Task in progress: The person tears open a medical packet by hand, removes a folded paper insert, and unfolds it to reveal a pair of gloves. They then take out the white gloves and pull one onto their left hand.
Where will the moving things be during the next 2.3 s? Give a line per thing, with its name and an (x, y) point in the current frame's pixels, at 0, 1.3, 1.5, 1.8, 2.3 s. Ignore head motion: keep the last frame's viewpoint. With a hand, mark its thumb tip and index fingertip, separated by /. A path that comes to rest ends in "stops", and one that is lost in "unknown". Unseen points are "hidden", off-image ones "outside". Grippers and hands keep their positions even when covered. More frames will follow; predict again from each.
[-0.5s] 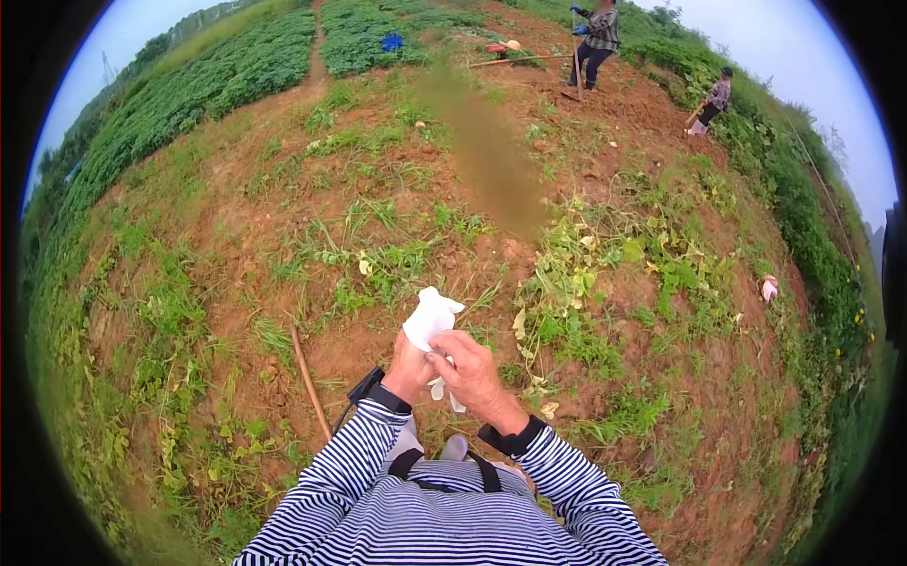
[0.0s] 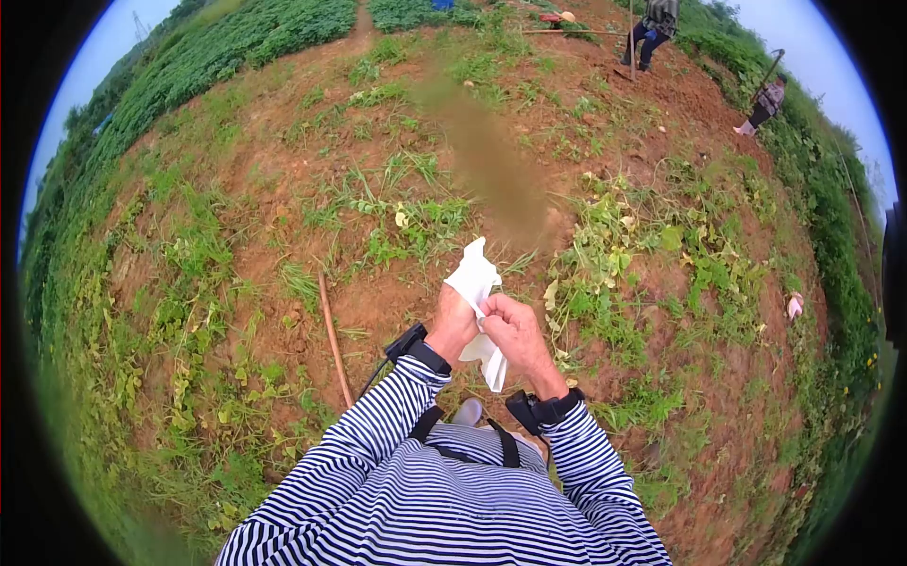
white glove: (473, 277) (484, 290) (490, 295) (494, 291) (493, 308)
white glove: (489, 361) (475, 394) (475, 393) (481, 388) (495, 385)
left hand: (480, 264)/(487, 257) (493, 281)/(502, 266) (500, 277)/(510, 265) (509, 280)/(523, 268) (510, 301)/(521, 288)
right hand: (484, 321)/(480, 318) (465, 354)/(469, 352) (468, 351)/(472, 349) (477, 347)/(478, 345) (499, 339)/(497, 342)

